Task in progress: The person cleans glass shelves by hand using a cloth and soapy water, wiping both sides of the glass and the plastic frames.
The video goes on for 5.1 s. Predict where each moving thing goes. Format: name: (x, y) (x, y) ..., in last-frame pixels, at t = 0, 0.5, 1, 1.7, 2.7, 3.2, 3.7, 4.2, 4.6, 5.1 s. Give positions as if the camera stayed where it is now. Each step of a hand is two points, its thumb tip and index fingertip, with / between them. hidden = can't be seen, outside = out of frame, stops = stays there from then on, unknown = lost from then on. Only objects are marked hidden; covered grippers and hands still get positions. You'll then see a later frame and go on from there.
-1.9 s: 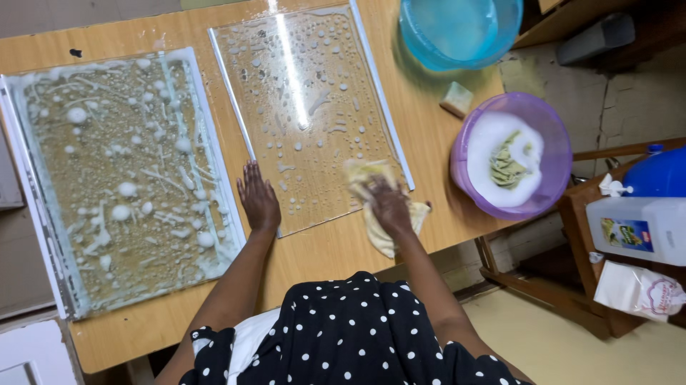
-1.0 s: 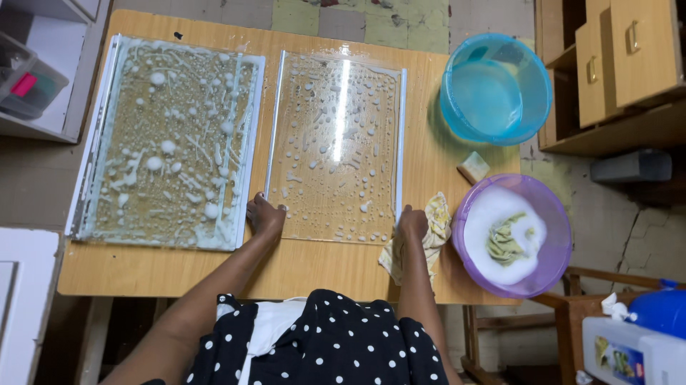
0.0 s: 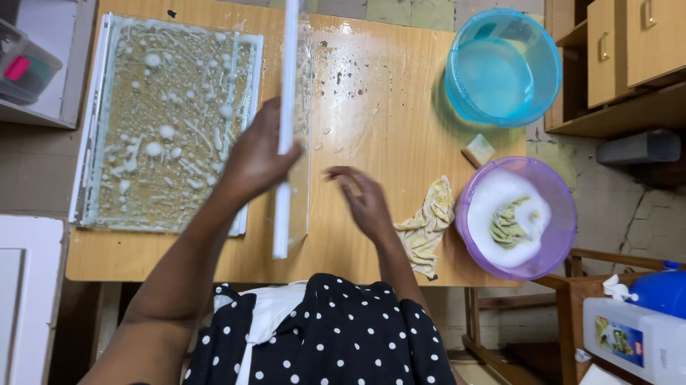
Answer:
clear glass shelf with white edge trim: (296, 123) (243, 113) (274, 97) (310, 143) (355, 139) stops
pale yellow cloth: (428, 227) (423, 160) (327, 230) (411, 198) (374, 120) (376, 211) (409, 106) (330, 58) (320, 117) (316, 218)
left hand: (297, 139)/(279, 92) (197, 110)/(187, 91) (228, 99)/(216, 74) (243, 180)/(218, 149) (286, 165)/(280, 168) (284, 162)/(279, 153) (284, 167)/(283, 161) (292, 164)/(287, 148) (294, 160)/(286, 146) (314, 176)/(312, 153)
right hand: (339, 182)/(327, 173) (413, 136)/(435, 127) (311, 251)/(299, 245) (408, 195)/(406, 187) (346, 125)/(359, 102) (351, 237)/(378, 211) (400, 101)/(433, 89) (313, 57)/(311, 40) (304, 125)/(298, 114) (274, 235)/(272, 222)

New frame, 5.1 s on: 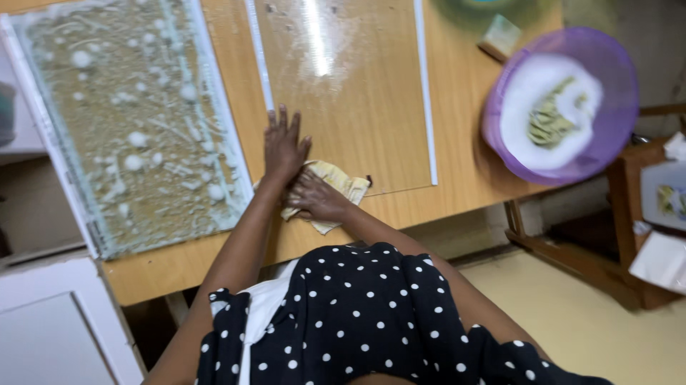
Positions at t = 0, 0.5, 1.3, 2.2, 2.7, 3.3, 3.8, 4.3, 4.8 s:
pale yellow cloth: (326, 195) (426, 175) (336, 169) (336, 178) (411, 131) (469, 99) outside outside outside
left hand: (309, 138)/(298, 112) (310, 140)/(298, 112) (297, 128)/(297, 102) (292, 134)/(273, 111) (281, 148)/(274, 121) (281, 169)/(282, 136) (355, 135)/(336, 115) outside outside
right hand: (289, 219)/(282, 204) (397, 198)/(412, 169) (311, 187)/(298, 170) (309, 186)/(307, 159) (415, 120)/(430, 103) (498, 68)/(491, 59) outside outside outside

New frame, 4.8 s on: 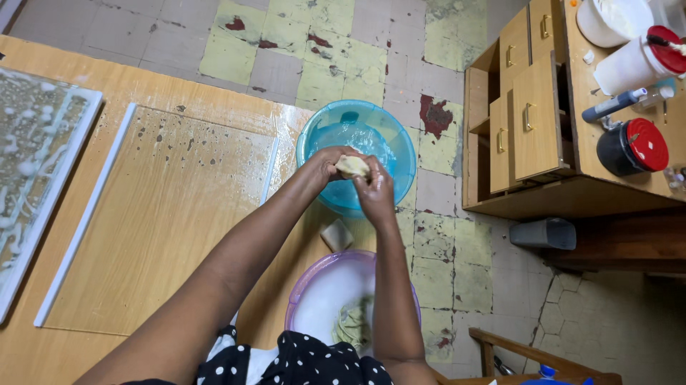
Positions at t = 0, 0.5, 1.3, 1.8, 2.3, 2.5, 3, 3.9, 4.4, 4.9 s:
pale yellow cloth: (353, 166) (363, 160) (355, 142) (375, 174) (367, 160) (368, 162) (311, 202) (197, 284) (76, 292) (96, 329)
left hand: (364, 151)/(367, 160) (372, 151)/(375, 155) (358, 158)/(346, 143) (382, 159)/(390, 163) (382, 171)/(373, 170) (383, 168)/(371, 163) (369, 172)/(360, 161) (177, 300)/(183, 263) (50, 339)/(71, 278) outside/(17, 300)
right hand: (353, 176)/(355, 170) (375, 135)/(350, 137) (356, 140)/(345, 131) (421, 153)/(408, 134) (364, 129)/(353, 132) (369, 141)/(360, 148) (375, 150)/(363, 153) (217, 291)/(216, 287) (86, 301)/(95, 300) (169, 302)/(183, 289)

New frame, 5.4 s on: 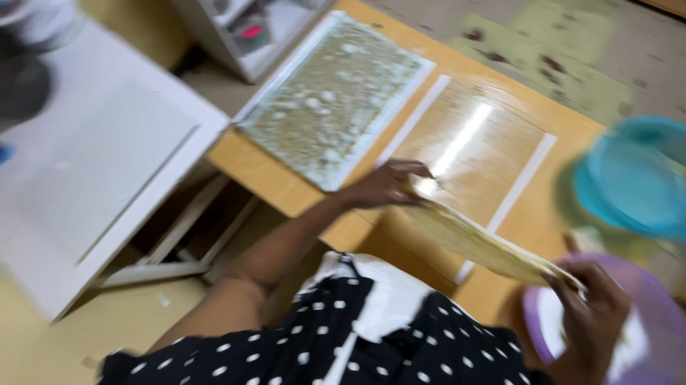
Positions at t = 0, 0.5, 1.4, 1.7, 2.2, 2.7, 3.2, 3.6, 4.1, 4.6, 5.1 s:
pale yellow cloth: (485, 244) (533, 186) (444, 221) (453, 210) (517, 143) (461, 97) (441, 102) (404, 190) (472, 200) (412, 208) (490, 223)
left hand: (426, 205)/(433, 182) (454, 136)/(445, 125) (397, 185)/(392, 163) (397, 187)/(391, 167) (400, 190)/(392, 164) (401, 198)/(394, 166) (398, 194)/(388, 167) (389, 195)/(392, 171) (398, 183)/(393, 160) stops
right hand: (549, 271)/(557, 271) (624, 233)/(634, 231) (444, 237)/(474, 256) (472, 203)/(500, 223) (529, 125)/(564, 133) (456, 79)/(455, 70) (434, 89)/(420, 102) (380, 188)/(377, 184) (477, 183)/(501, 175) (381, 216)/(380, 199) (488, 208)/(504, 194)

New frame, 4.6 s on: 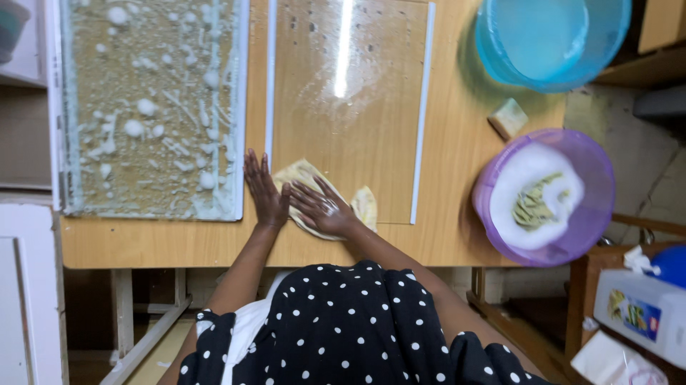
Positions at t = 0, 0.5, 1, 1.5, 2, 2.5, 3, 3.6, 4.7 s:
clear glass shelf with white edge trim: (345, 105) (345, 105) (345, 105) (345, 105) (345, 105) (345, 109) (352, 112) (342, 124) (215, 114)
pale yellow cloth: (322, 199) (403, 162) (402, 25) (330, 197) (430, 211) (448, 217) (448, 217) (448, 217) (307, 224)
left hand: (291, 184)/(264, 152) (287, 175)/(267, 153) (294, 172)/(278, 148) (289, 183)/(266, 153) (270, 177)/(258, 156) (274, 204)/(258, 188) (286, 198)/(272, 190) (364, 186)/(345, 151) (165, 120)/(139, 104)
right hand: (296, 219)/(285, 201) (394, 138)/(402, 114) (375, 8)/outside (303, 217)/(289, 204) (438, 212)/(435, 194) (416, 195)/(414, 196) (428, 186)/(424, 203) (358, 219)/(370, 242) (296, 223)/(288, 213)

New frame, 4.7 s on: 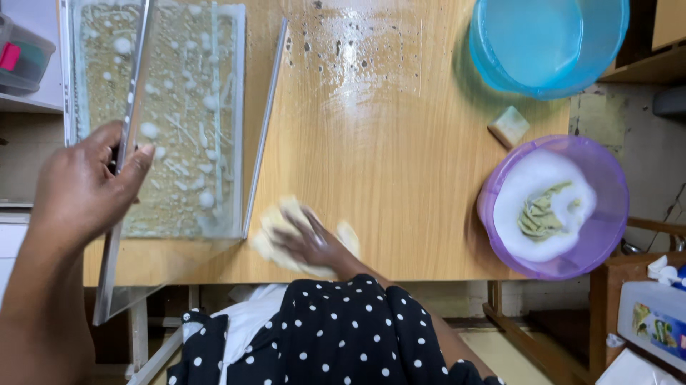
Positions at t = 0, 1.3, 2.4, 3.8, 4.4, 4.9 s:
clear glass shelf with white edge trim: (198, 139) (222, 126) (355, 112) stops
pale yellow cloth: (298, 240) (372, 224) (330, 158) (313, 24) (298, 181) (362, 217)
left hand: (146, 148)/(126, 134) (153, 139)/(148, 145) (285, 148)/(279, 150) (311, 167)/(285, 146) (313, 181)/(308, 156) (319, 160)/(322, 143)
right hand: (288, 239)/(278, 229) (368, 223)/(354, 212) (334, 151)/(328, 125) (281, 20)/outside (284, 186)/(266, 172) (351, 221)/(343, 204)

